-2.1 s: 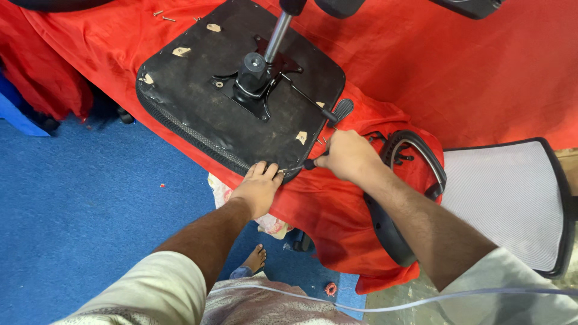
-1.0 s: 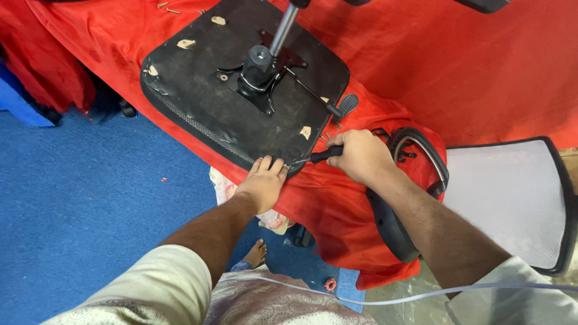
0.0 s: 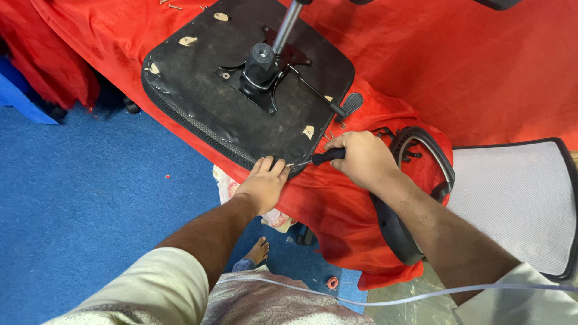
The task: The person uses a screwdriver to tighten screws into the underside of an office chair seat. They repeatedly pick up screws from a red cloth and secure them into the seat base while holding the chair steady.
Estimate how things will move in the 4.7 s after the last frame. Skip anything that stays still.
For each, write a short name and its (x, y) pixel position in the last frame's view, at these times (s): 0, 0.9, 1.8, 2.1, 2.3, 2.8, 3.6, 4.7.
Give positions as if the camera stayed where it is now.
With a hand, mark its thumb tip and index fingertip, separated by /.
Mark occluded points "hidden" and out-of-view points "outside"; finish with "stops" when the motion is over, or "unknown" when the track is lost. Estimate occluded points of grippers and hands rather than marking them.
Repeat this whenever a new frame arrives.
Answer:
right hand: (336, 166)/(328, 148) (323, 165)/(334, 158) (336, 168)/(334, 149) (331, 163)/(329, 146) (321, 159)/(337, 155) (328, 161)/(337, 148) (325, 159)/(350, 164) (335, 172)/(324, 156)

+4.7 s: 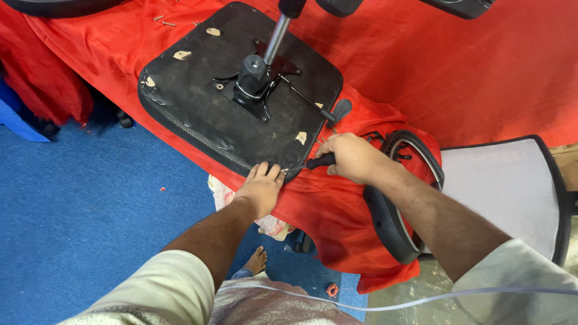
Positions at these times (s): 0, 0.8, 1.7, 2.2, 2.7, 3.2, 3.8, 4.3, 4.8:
right hand: (330, 174)/(319, 159) (325, 176)/(333, 163) (320, 168)/(332, 161) (330, 170)/(334, 154) (314, 171)/(333, 161) (319, 171)/(333, 171) (319, 165)/(327, 157) (325, 169)/(330, 158) (314, 164)/(335, 132)

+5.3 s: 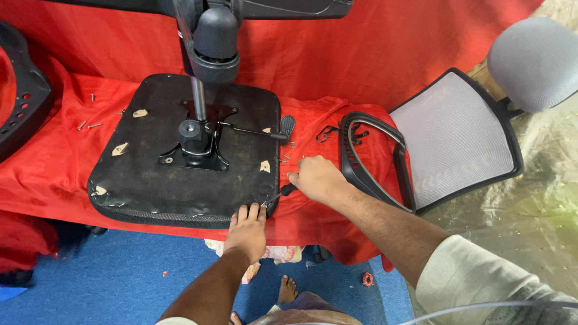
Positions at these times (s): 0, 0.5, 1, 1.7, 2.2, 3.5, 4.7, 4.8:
left hand: (258, 232)/(262, 205) (260, 233)/(263, 207) (261, 236)/(262, 208) (262, 236)/(265, 209) (264, 238)/(264, 208) (253, 243)/(257, 210) stops
right hand: (288, 175)/(305, 178) (303, 184)/(286, 183) (297, 195)/(300, 186) (290, 194)/(275, 184) (286, 191)/(274, 172) (284, 189)/(279, 180) (281, 193)/(290, 184) (286, 195)/(285, 165)

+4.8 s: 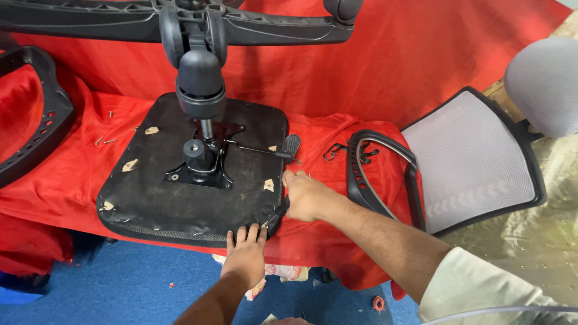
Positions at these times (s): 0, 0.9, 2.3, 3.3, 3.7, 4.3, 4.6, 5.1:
right hand: (287, 212)/(287, 181) (298, 211)/(292, 195) (301, 206)/(297, 195) (285, 201)/(281, 178) (281, 188)/(295, 180) (278, 193)/(290, 184) (283, 193)/(299, 195) (296, 206)/(288, 189)

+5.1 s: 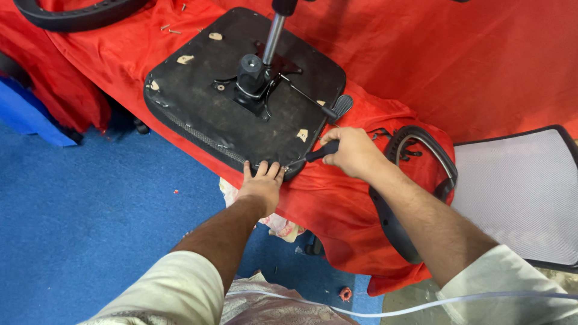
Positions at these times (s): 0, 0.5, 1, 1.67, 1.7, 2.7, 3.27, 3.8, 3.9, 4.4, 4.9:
right hand: (326, 163)/(325, 144) (330, 161)/(326, 147) (321, 158)/(324, 144) (313, 146)/(324, 145) (311, 144)/(323, 145) (314, 153)/(321, 137) (327, 157)/(328, 141) (324, 156)/(321, 141) (324, 155)/(321, 141) (316, 154)/(314, 139) (316, 151)/(321, 131)

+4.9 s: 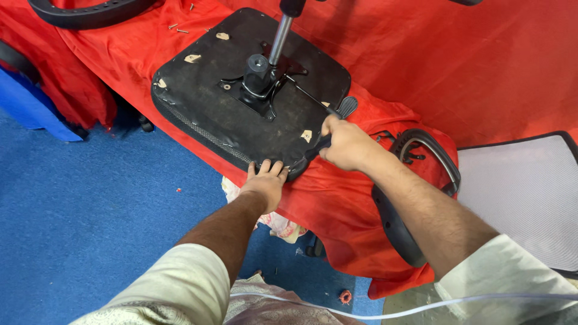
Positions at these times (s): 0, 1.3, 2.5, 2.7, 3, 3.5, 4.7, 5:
black-handled screwdriver: (312, 153) (309, 150) (309, 153) (310, 153) (309, 151) (318, 152) (327, 151) (326, 151)
left hand: (270, 193)/(285, 166) (268, 197)/(283, 169) (270, 195)/(285, 168) (269, 196)/(285, 168) (272, 190)/(282, 178) (325, 164)/(322, 150) (323, 167)/(319, 163) (320, 171)/(327, 163)
right hand: (320, 152)/(326, 133) (321, 155)/(316, 138) (319, 152)/(319, 139) (316, 148)/(323, 141) (313, 143)/(328, 145) (327, 146)/(340, 140) (316, 149)/(333, 132) (321, 155)/(337, 158)

